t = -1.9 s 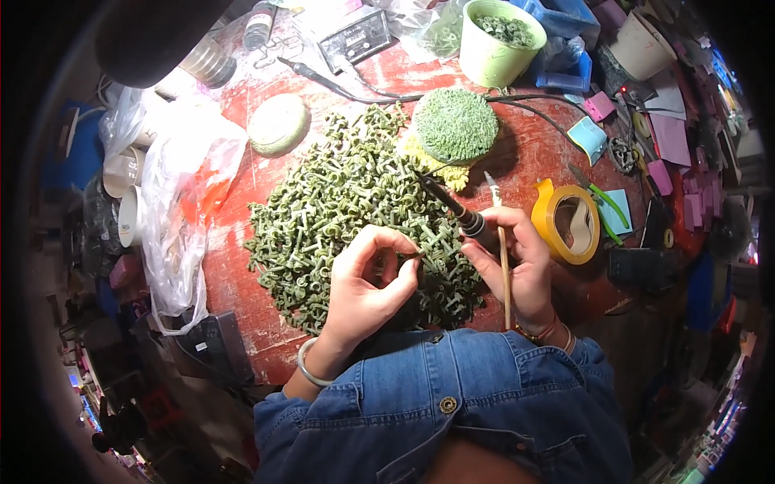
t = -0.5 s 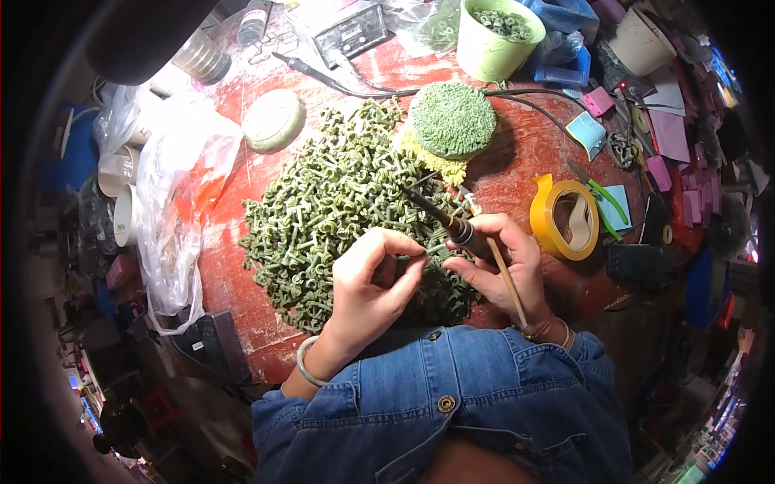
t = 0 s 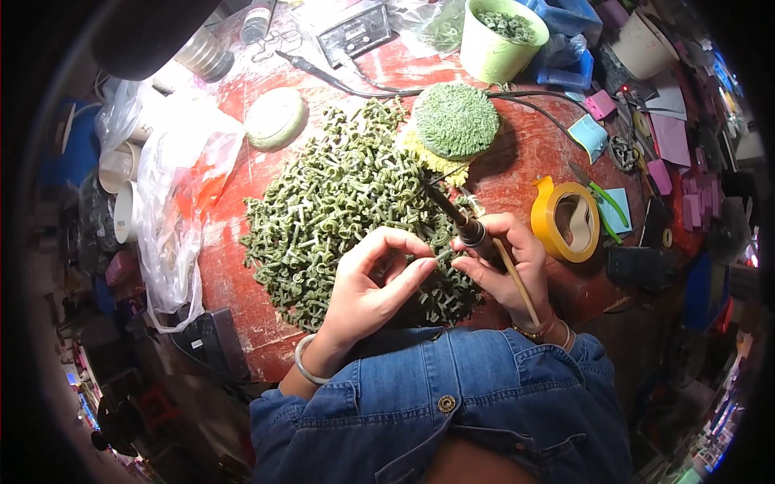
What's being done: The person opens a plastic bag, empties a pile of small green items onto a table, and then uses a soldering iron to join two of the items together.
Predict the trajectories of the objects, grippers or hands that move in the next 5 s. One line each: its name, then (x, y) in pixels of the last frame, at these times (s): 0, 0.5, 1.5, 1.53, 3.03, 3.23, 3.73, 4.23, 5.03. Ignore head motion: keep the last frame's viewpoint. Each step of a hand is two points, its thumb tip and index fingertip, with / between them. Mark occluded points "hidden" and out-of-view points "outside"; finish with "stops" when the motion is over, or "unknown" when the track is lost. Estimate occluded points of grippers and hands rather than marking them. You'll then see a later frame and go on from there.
black soldering iron: (470, 230) (483, 228) (469, 250) (469, 252) (511, 199) (508, 200) (485, 258) stops
wooden-handled craft knife: (505, 258) (514, 260) (510, 272) (511, 272) (544, 252) (540, 239) (526, 273) (523, 274) (529, 274)
small green ring piece: (441, 257) (425, 270) (439, 260) (439, 260) (404, 248) stops
left hand: (432, 272)/(423, 248) (435, 280)/(431, 263) (436, 271)/(432, 264) (436, 271)/(432, 264) (413, 256)/(411, 238) (407, 253)/(410, 239) (397, 257)/(408, 241) stops
right hand: (454, 267)/(469, 234) (456, 268)/(479, 230) (448, 286)/(466, 249) (448, 286)/(465, 250) (520, 217)/(528, 201) (514, 216)/(525, 203) (473, 278)/(497, 250) (468, 278)/(495, 252) (475, 280)/(501, 248)

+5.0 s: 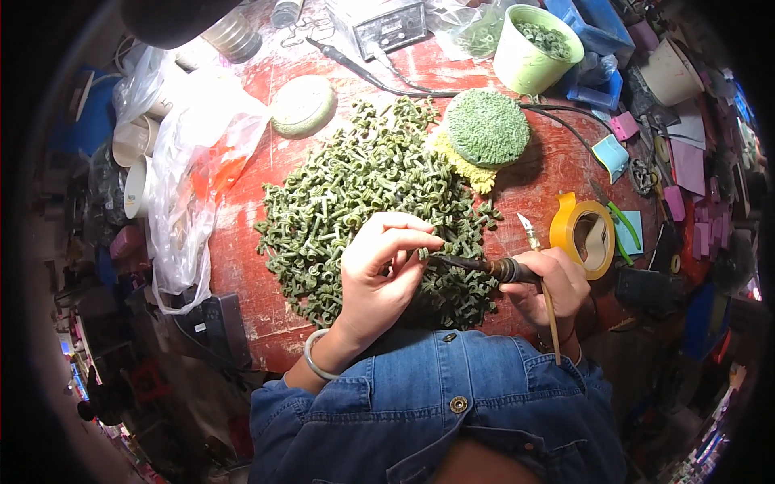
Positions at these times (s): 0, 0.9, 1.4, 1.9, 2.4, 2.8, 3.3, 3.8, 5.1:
black soldering iron: (505, 270) (506, 270) (525, 258) (543, 274) (523, 289) (534, 274) (475, 228) (494, 241) (547, 261)
wooden-handled craft knife: (546, 288) (549, 289) (556, 274) (558, 268) (548, 275) (557, 270) (516, 256) (532, 268) (548, 255)
small green ring piece: (424, 254) (398, 253) (428, 254) (448, 254) (450, 257) (451, 260) hidden hidden hidden
small green ring piece: hidden hidden hidden hidden hidden hidden hidden (466, 263) (449, 266)
left hand: (412, 261)/(432, 244) (408, 252)/(416, 244) (430, 261)/(440, 243) (440, 269)/(457, 237) (445, 275)/(459, 242) (443, 273)/(460, 242) (444, 288)/(423, 280) (449, 277)/(448, 245) (454, 284)/(460, 259)
right hand: (494, 289)/(521, 259) (494, 284)/(522, 261) (507, 272)/(528, 243) (496, 265)/(497, 245) (487, 272)/(489, 257) (498, 255)/(501, 243) (472, 260)/(493, 238) (474, 270)/(496, 249) (510, 261)/(521, 246)

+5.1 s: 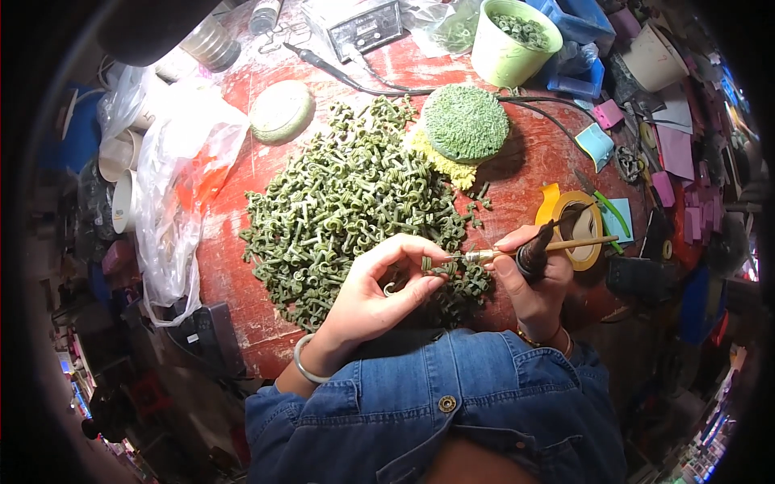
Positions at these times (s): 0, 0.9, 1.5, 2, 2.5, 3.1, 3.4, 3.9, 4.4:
black soldering iron: (532, 254) (515, 211) (496, 257) (491, 259) (494, 261) (488, 265) (485, 264) (487, 266) (506, 256)
wooden-handled craft knife: (533, 248) (550, 258) (532, 265) (530, 268) (532, 269) (526, 272) (525, 271) (527, 271) (541, 265)
small green ring piece: (432, 265) (405, 242) (409, 249) (407, 255) (402, 257) (406, 261) (406, 262) (406, 260) (401, 256)
left hand: (438, 282)/(443, 257) (414, 255)/(414, 228) (411, 257)/(418, 240) (407, 258)/(420, 244) (402, 255)/(412, 244) (397, 261)/(417, 248) (398, 261)/(420, 249) (398, 260)/(419, 247) (403, 256)/(412, 246)
right hand: (493, 257)/(505, 241) (517, 225)/(534, 216) (484, 275)/(509, 249) (479, 278)/(506, 255) (483, 279)/(508, 256) (475, 284)/(502, 261) (473, 282)/(501, 261) (474, 284)/(502, 262) (490, 277)/(519, 251)

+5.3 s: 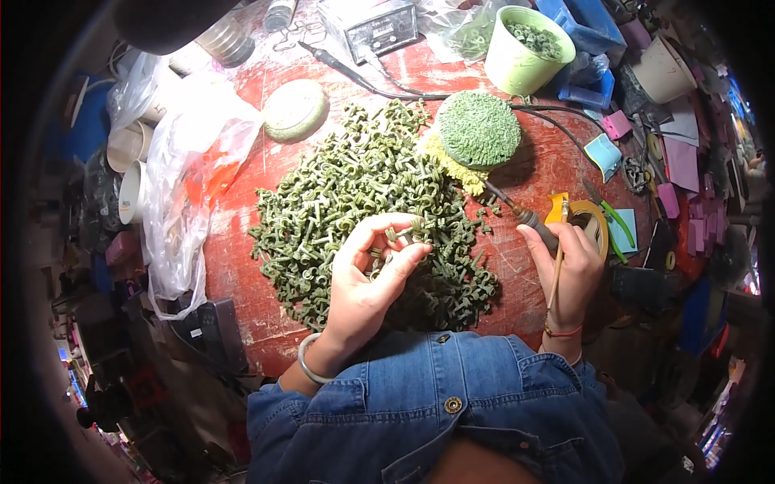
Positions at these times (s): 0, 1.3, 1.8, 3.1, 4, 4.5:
black soldering iron: (528, 219) (460, 205) (470, 234) (520, 202) (542, 236) (505, 258)
wooden-handled craft knife: (559, 254) (498, 240) (505, 253) (554, 245) (570, 272) (540, 272)
round green textured pad: (478, 129) (478, 129) (478, 129) (478, 129) (509, 150) (508, 150)
yellow knobbly pad: (457, 169) (457, 169) (457, 169) (457, 169) (483, 188) (485, 192)
left hand: (418, 253)/(412, 222) (415, 246)/(407, 239) (440, 271)/(426, 262) (429, 266)/(424, 245) (428, 263)/(426, 248) (407, 255)/(422, 236)
right hand: (527, 231)/(548, 232) (457, 231)/(474, 221) (463, 242)/(479, 235) (515, 222)/(534, 210) (549, 253)/(562, 242) (486, 278)/(511, 247)

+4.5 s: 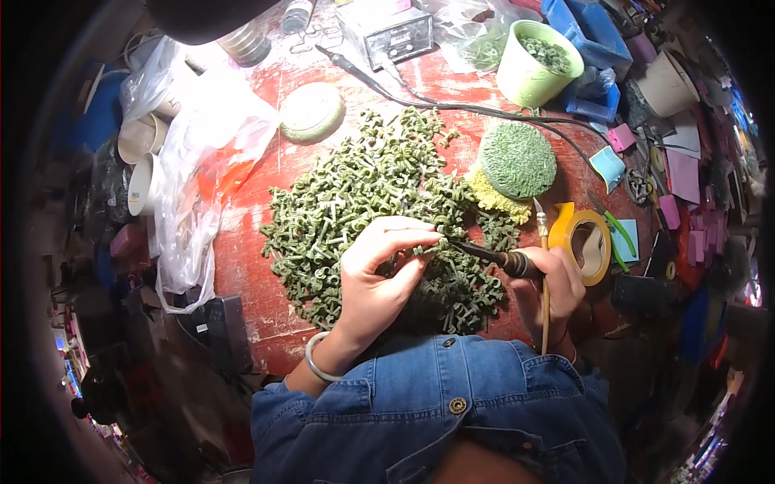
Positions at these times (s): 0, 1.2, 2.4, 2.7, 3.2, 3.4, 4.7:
black soldering iron: (513, 263) (516, 258) (545, 289) (556, 286) (542, 288) (540, 288) (505, 222)
wooden-handled craft knife: (546, 276) (548, 275) (542, 273) (550, 271) (539, 274) (540, 273) (537, 256)
small green ring piece: (420, 250) (414, 250) (453, 258) (447, 253) (454, 260) (454, 260) hidden
left hand: (419, 258)/(435, 239) (414, 250)/(428, 236) (456, 285)/(458, 241) (459, 282)/(454, 234) (459, 289)/(464, 250) (459, 287)/(465, 249) (425, 260)/(416, 255)
right hand: (495, 281)/(519, 252) (500, 273)/(527, 248) (500, 268)/(500, 253) (509, 264)/(511, 251) (494, 273)/(496, 257) (492, 274)/(494, 259) (504, 237)/(516, 221)

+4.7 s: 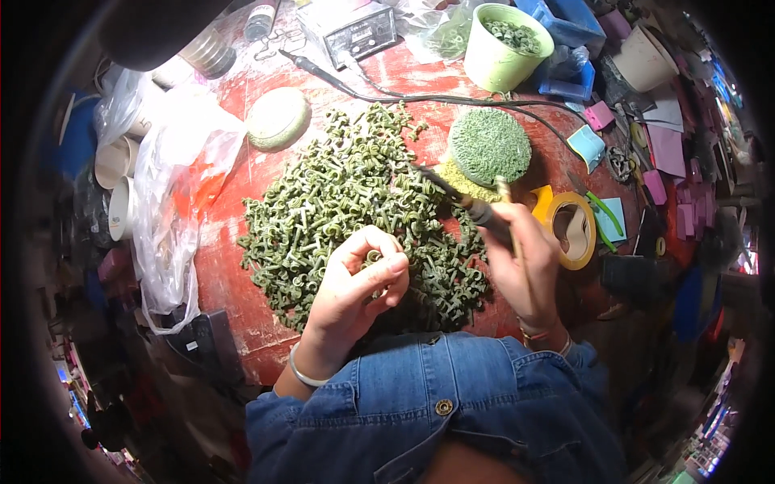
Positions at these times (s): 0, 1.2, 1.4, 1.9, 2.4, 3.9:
black soldering iron: (481, 212) (524, 283) (527, 279) (520, 285) (539, 258) (520, 218)
wooden-handled craft knife: (517, 244) (501, 263) (505, 261) (509, 263) (532, 246) (553, 253)
left hand: (398, 260)/(390, 255) (418, 264)/(422, 229) (415, 268)/(418, 229) (417, 269)/(421, 231) (428, 272)/(420, 231) (404, 264)/(406, 246)
right hand: (481, 228)/(492, 210) (461, 265)/(458, 243) (463, 268)/(461, 246) (464, 265)/(464, 243) (490, 246)/(483, 232) (524, 232)/(540, 220)

